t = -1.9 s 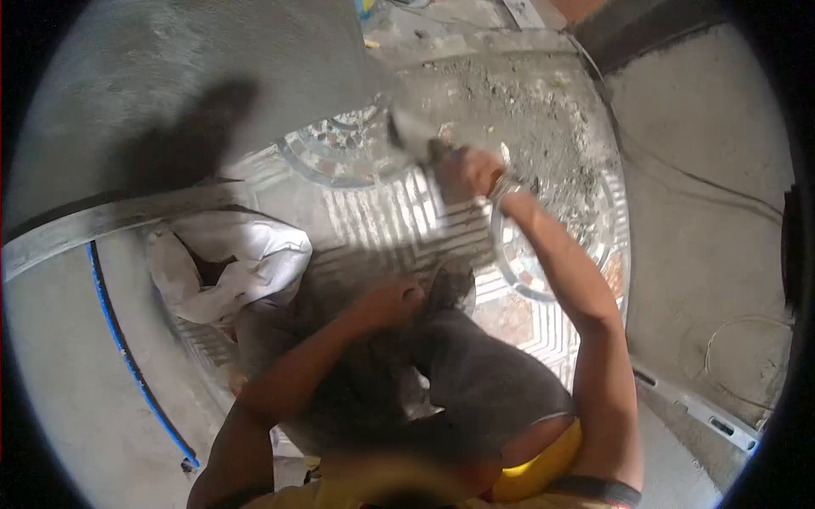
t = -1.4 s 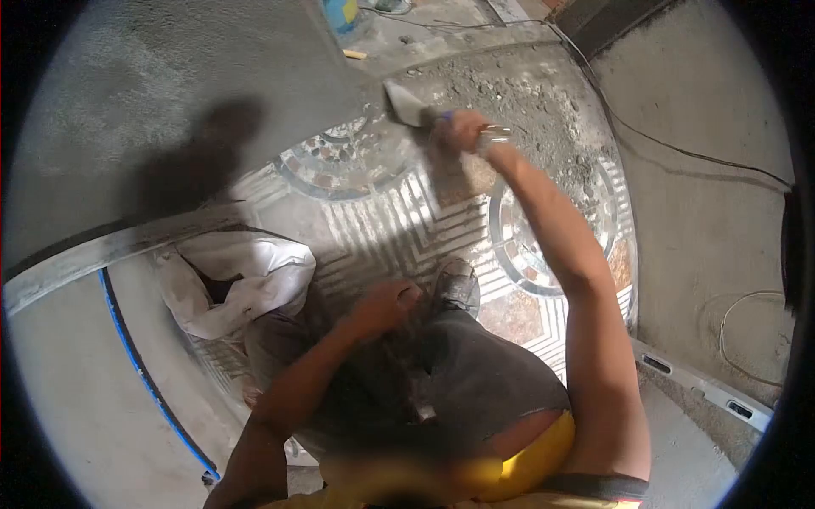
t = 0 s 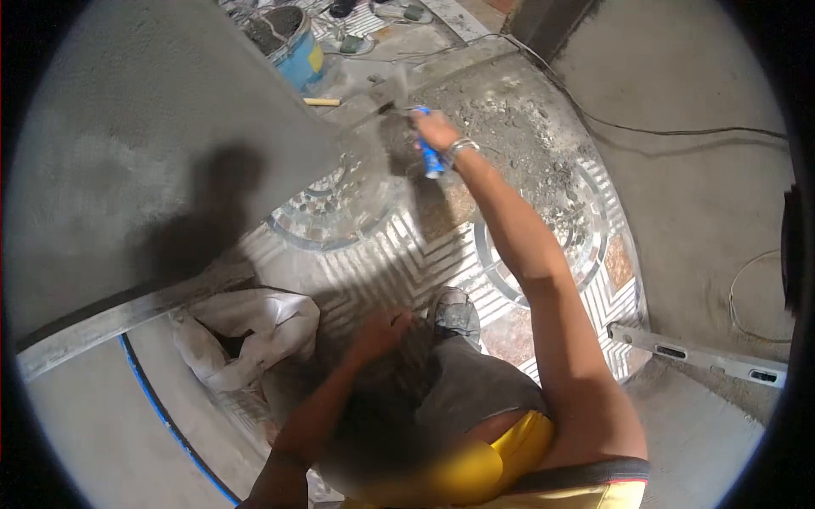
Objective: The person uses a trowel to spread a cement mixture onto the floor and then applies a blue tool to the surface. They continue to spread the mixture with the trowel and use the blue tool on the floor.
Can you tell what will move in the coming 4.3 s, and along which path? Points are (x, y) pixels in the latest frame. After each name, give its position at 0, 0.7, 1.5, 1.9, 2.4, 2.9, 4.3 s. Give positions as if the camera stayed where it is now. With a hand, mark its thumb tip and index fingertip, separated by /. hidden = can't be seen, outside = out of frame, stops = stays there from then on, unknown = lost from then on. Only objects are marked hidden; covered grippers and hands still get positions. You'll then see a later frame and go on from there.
metal trowel with blue handle: (413, 117) (401, 109) (438, 75) (458, 65) (475, 66) (386, 282) (428, 263)
left hand: (408, 315)/(406, 321) (410, 316)/(410, 319) (404, 309)/(406, 317) (397, 310)/(401, 314) (396, 315)/(397, 315) (396, 277)/(418, 283) (457, 259)/(467, 268)
right hand: (413, 112)/(417, 128) (405, 107)/(409, 121) (431, 76)/(427, 84) (447, 66)/(445, 72) (467, 67)/(462, 71) (409, 287)/(408, 269) (460, 280)/(459, 268)

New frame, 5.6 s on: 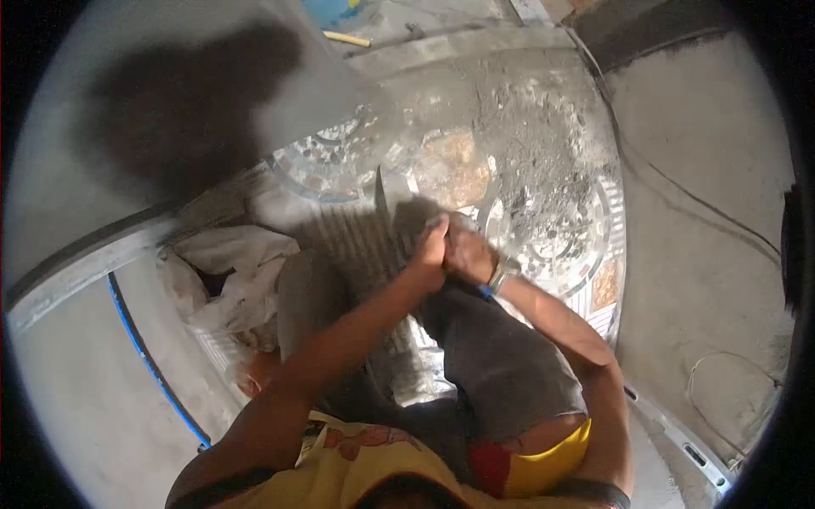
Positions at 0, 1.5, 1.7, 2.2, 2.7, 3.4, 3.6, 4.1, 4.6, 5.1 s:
metal trowel with blue handle: (414, 229) (391, 232) (428, 165) (393, 227) (410, 195) (432, 177) (392, 218) (402, 193) (404, 182) (386, 202)
left hand: (449, 199)/(462, 205) (427, 209)/(442, 214) (452, 179)/(460, 185) (425, 211)/(442, 210) (433, 196)/(450, 205) (455, 183)/(470, 195) (427, 193)/(446, 204) (430, 182)/(443, 190) (430, 176)/(447, 188) (417, 187)/(433, 196)
right hand: (452, 233)/(454, 218) (440, 234)/(440, 228) (453, 215)/(453, 211) (442, 236)/(440, 221) (444, 227)/(442, 220) (464, 221)/(462, 218) (434, 224)/(434, 218) (436, 207)/(441, 207) (434, 211)/(440, 209) (425, 222)/(428, 217)

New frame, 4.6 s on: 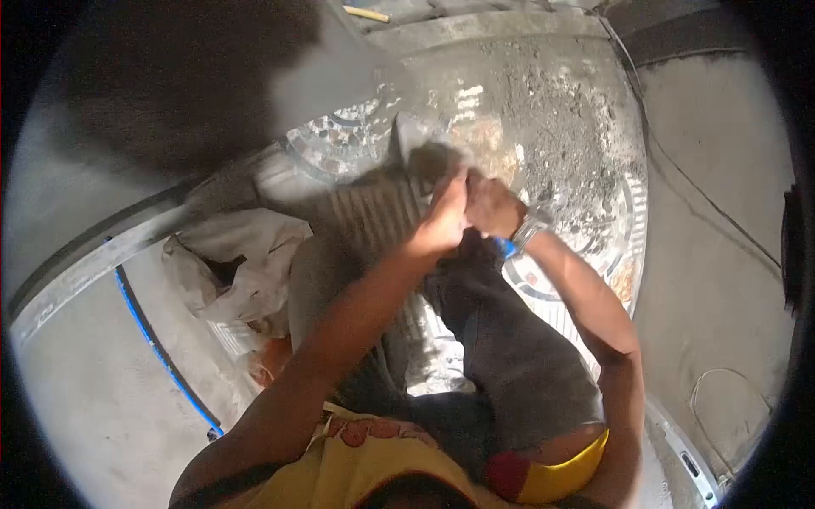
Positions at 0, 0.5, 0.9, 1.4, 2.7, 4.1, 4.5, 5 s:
metal trowel with blue handle: (430, 171) (410, 191) (409, 183) (433, 146) (450, 128) (429, 124) (456, 116) (443, 133)
left hand: (459, 166)/(476, 180) (444, 176)/(460, 186) (444, 170)/(454, 179) (461, 160)/(466, 163) (474, 139)/(481, 153) (455, 113)/(469, 127) (477, 121)/(487, 136) (470, 126)/(475, 139)
right hand: (461, 203)/(467, 200) (450, 213)/(454, 208) (452, 207)/(457, 210) (457, 190)/(459, 185) (470, 180)/(469, 164) (459, 152)/(461, 143) (475, 163)/(473, 149) (464, 161)/(465, 151)

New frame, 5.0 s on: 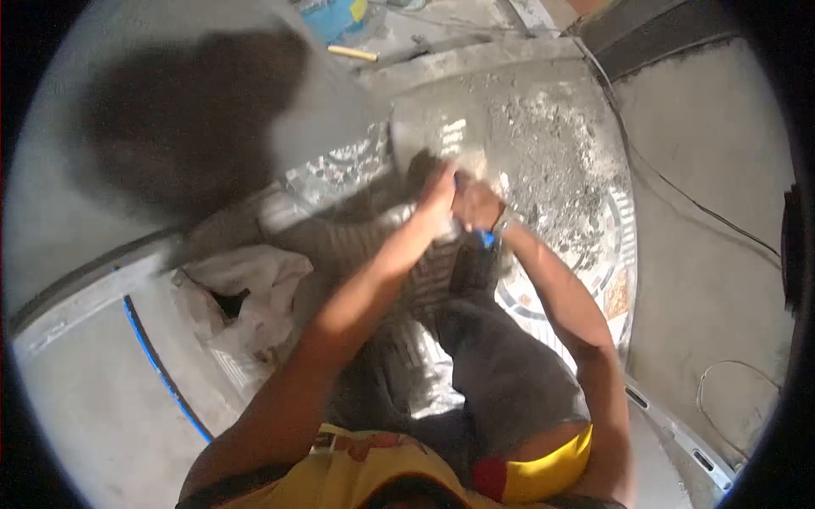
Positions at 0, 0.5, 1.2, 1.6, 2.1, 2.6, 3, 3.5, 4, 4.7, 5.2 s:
metal trowel with blue handle: (429, 168) (443, 162) (434, 213) (455, 184) (480, 175) (431, 225) (424, 222) (437, 199) (426, 203) (428, 204) (445, 173)
left hand: (453, 160)/(459, 172) (464, 170)/(470, 179) (464, 212)/(473, 223) (481, 190)/(486, 203) (503, 191)/(496, 199) (464, 228)/(473, 233) (456, 219)/(467, 220) (465, 203)/(478, 212) (452, 201)/(463, 211) (453, 204)/(466, 213) (467, 186)/(473, 197)
right hand: (450, 193)/(450, 184) (462, 201)/(462, 189) (469, 241)/(468, 236) (476, 232)/(480, 231) (491, 214)/(497, 207) (471, 258)/(470, 248) (466, 252)/(466, 243) (470, 240)/(477, 242) (455, 231)/(461, 228) (460, 240)/(464, 237) (461, 221)/(467, 223)

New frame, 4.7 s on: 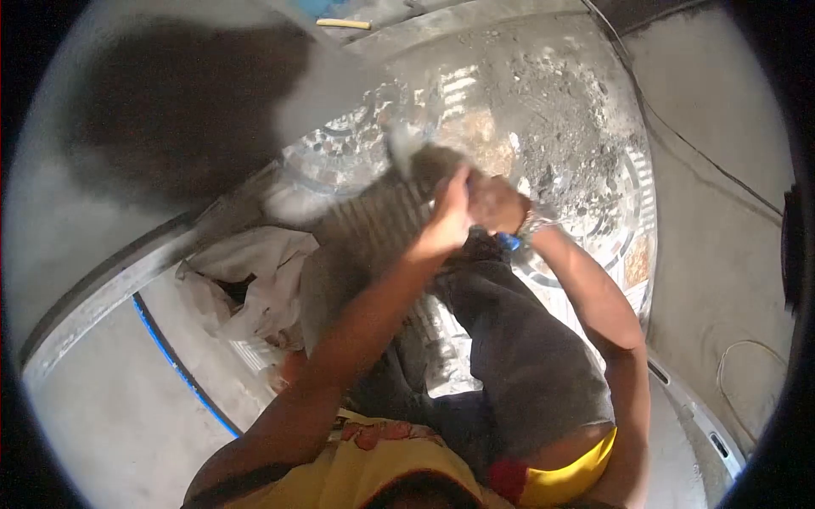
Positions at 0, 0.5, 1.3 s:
metal trowel with blue handle: (433, 169) (449, 135) (446, 203)
left hand: (460, 167)/(474, 176) (474, 147)/(481, 159) (486, 192)/(494, 195)
right hand: (470, 206)/(474, 202) (470, 186)/(476, 187) (497, 219)/(498, 208)

